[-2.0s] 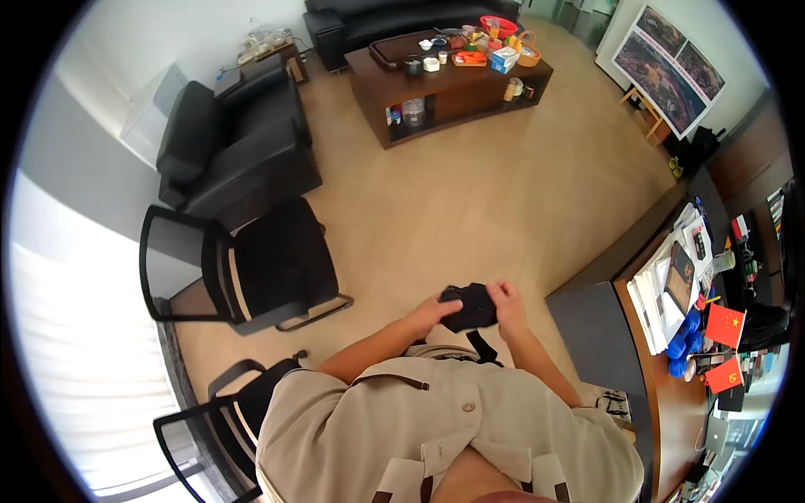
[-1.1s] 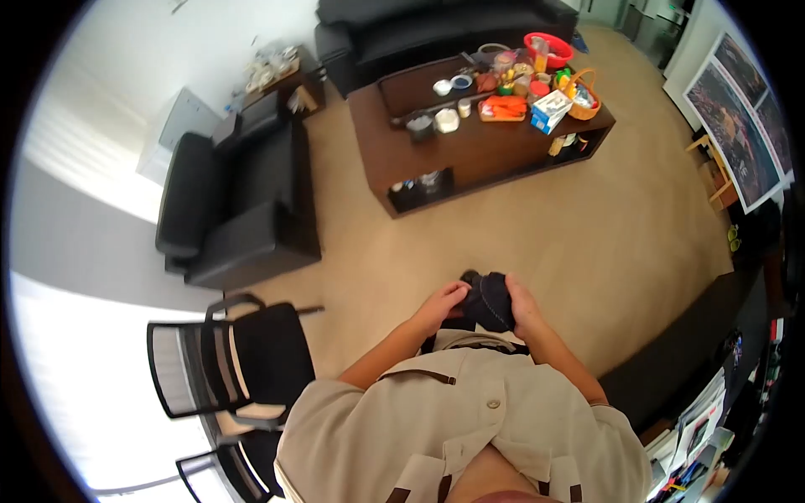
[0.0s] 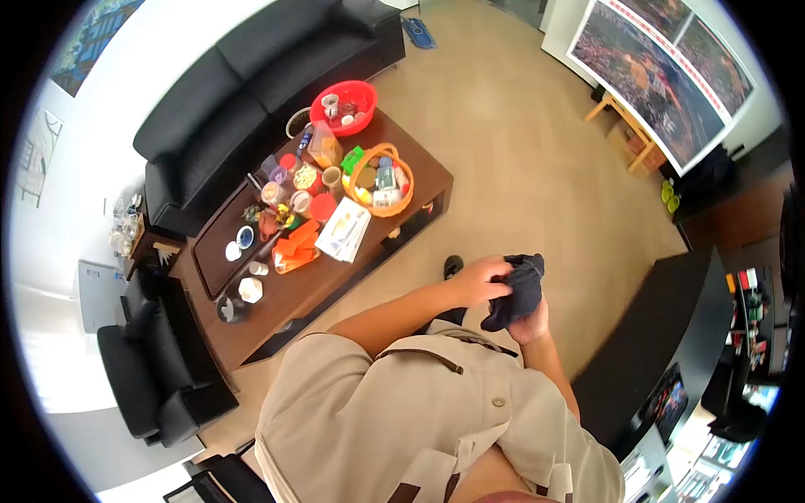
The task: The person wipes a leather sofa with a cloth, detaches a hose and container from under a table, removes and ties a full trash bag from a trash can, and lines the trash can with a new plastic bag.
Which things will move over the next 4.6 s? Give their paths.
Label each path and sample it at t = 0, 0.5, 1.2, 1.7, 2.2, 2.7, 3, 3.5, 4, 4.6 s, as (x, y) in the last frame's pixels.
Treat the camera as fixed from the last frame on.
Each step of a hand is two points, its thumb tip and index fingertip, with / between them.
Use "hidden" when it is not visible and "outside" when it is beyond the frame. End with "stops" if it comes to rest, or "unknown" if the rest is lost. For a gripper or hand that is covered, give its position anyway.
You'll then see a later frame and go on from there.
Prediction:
dark gray cleaning cloth: (518, 290) (579, 89) (478, 9) outside (317, 9) (317, 33) (279, 58) (287, 50) (318, 31) (264, 99)
round trash can with white rim: (301, 122) (301, 122) (301, 122) (301, 122) (301, 122) (301, 122) (301, 122) (301, 122) (301, 122) (337, 105)
left hand: (510, 295)/(516, 280) (522, 95)/(519, 101) (431, 67)/(433, 68) (370, 22)/(370, 25) (332, 51)/(333, 51) (278, 77)/(270, 85) (277, 81)/(268, 86) (275, 78)/(268, 86) (307, 111)/(316, 113) (350, 97)/(355, 103)
right hand: (538, 279)/(514, 271) (599, 100)/(584, 92) (483, 11)/(479, 14) outside outside/(340, 2) (326, 28)/(336, 26) (281, 58)/(282, 56) (292, 50)/(292, 50) (327, 32)/(331, 31) (266, 93)/(263, 94)

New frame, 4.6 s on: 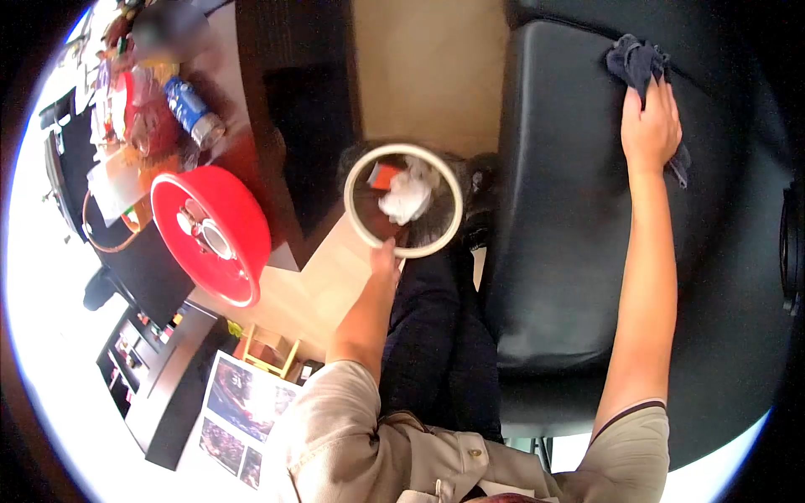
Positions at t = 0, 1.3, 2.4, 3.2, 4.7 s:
dark gray cleaning cloth: (642, 73) (649, 72) (711, 240) hidden hidden
round trash can with white rim: (404, 201) (349, 253) (639, 208) stops
left hand: (393, 237)/(384, 229) (327, 260)/(316, 249) unknown
right hand: (644, 92)/(656, 84) (628, 81)/(642, 77) (703, 245)/(696, 277) unknown

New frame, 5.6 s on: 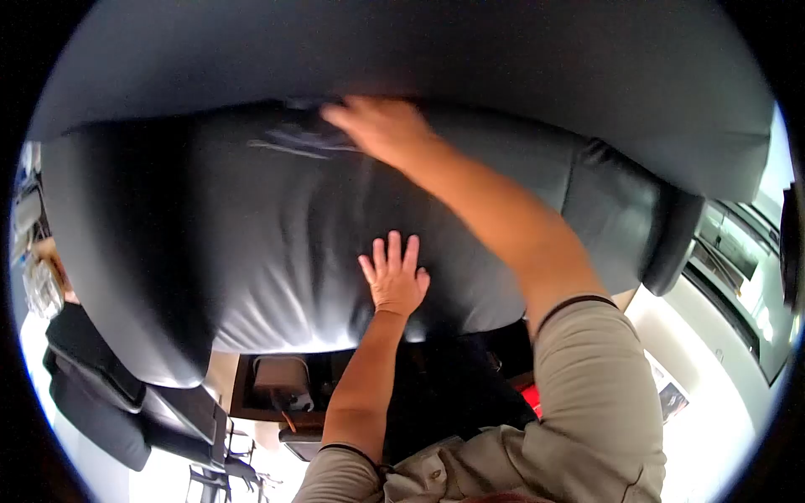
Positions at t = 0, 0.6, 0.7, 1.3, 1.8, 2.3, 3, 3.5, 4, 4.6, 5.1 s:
dark gray cleaning cloth: (314, 130) (616, 244) (566, 317) hidden hidden hidden hidden (33, 226) hidden hidden hidden
left hand: (420, 270)/(411, 238) (475, 285)/(456, 245) (528, 313)/(521, 269) (202, 447)/(182, 419) (58, 290)/(58, 301) (57, 277)/(47, 280) (62, 272)/(51, 274) (61, 270)/(51, 273) (56, 276)/(45, 277) (59, 273)/(47, 273) (61, 277)/(47, 282)
right hand: (358, 128)/(340, 116) (616, 279)/(614, 265) (605, 340)/(613, 312) unknown

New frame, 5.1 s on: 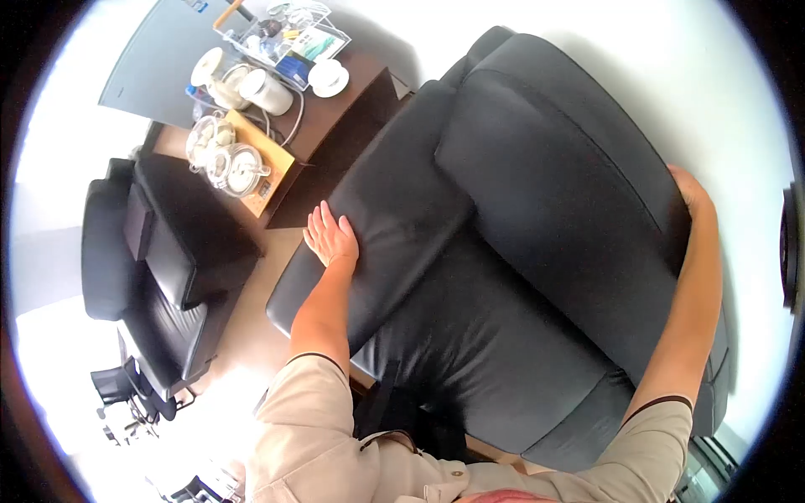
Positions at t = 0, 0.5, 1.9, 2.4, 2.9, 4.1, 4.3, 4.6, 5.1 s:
dark gray cleaning cloth: hidden (687, 203) (728, 351) (723, 421) hidden (676, 445) (655, 470) (636, 488) (664, 424)
left hand: (340, 221)/(319, 204) (698, 293)/(714, 272) (732, 385)/(742, 374) (730, 378)/(739, 364) (731, 373)/(738, 356) (724, 410)/(729, 400) stops
right hand: (654, 170)/(647, 172) (689, 213)/(688, 195) (726, 360)/(727, 350) (724, 419)/(723, 418) (693, 423)/(693, 422) (672, 444)/(674, 442) (651, 471)/(652, 472) (637, 488)/(636, 490) (665, 425)/(665, 424)

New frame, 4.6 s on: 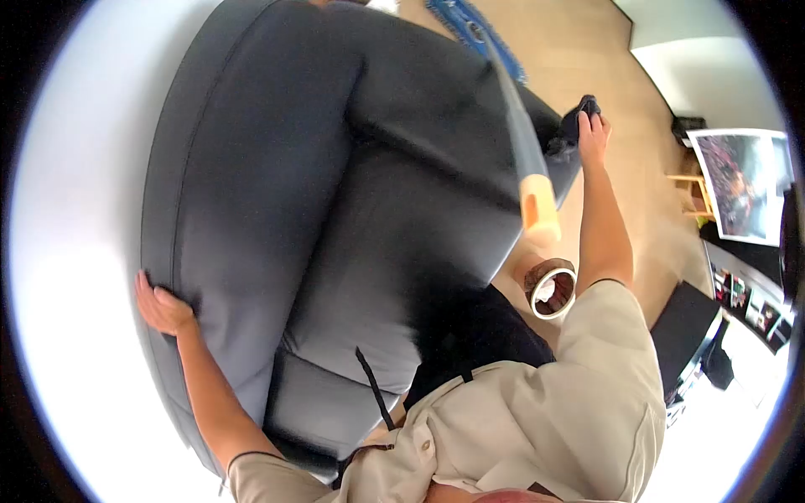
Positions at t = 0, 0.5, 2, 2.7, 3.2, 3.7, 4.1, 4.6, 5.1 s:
dark gray cleaning cloth: (576, 123) (360, 162) hidden (438, 336) (442, 452) (506, 441) (556, 403) stops
right hand: (573, 125)/(583, 117) (359, 157)/(362, 148) unknown

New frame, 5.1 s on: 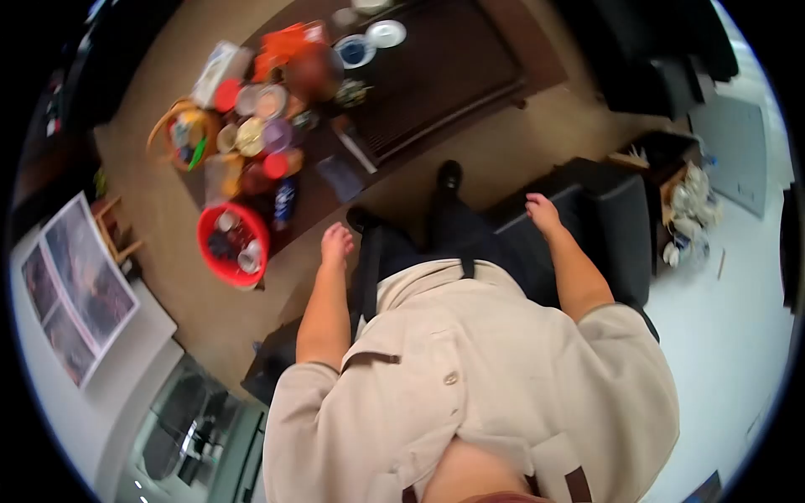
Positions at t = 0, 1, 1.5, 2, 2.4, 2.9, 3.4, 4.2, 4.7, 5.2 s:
brown lidded drain bucket: hidden hidden (518, 105) (531, 117) (540, 126) (547, 121) (547, 121) (547, 121) (547, 121) (537, 130)
orange hose with black bulb: hidden (519, 109) (519, 109) (519, 109) (519, 109) (526, 128) (528, 145) (532, 119) (540, 119) (540, 119)
left hand: (347, 228)/(345, 221) (499, 137)/(496, 138) (518, 112)/(523, 115) (493, 114)/(481, 115) (518, 130)/(509, 122) (537, 117)/(534, 118) (534, 119)/(541, 127) (533, 108)/(536, 111) (503, 161)/(498, 160) (446, 201)/(442, 203)
right hand: (531, 208)/(530, 200) (501, 114)/(503, 111) (504, 110)/(504, 106) (534, 142)/(531, 135) (537, 160)/(538, 155) (546, 158)/(550, 162) (545, 119)/(544, 120) (541, 102)/(536, 94) (562, 154)/(560, 158) (535, 150)/(524, 151)

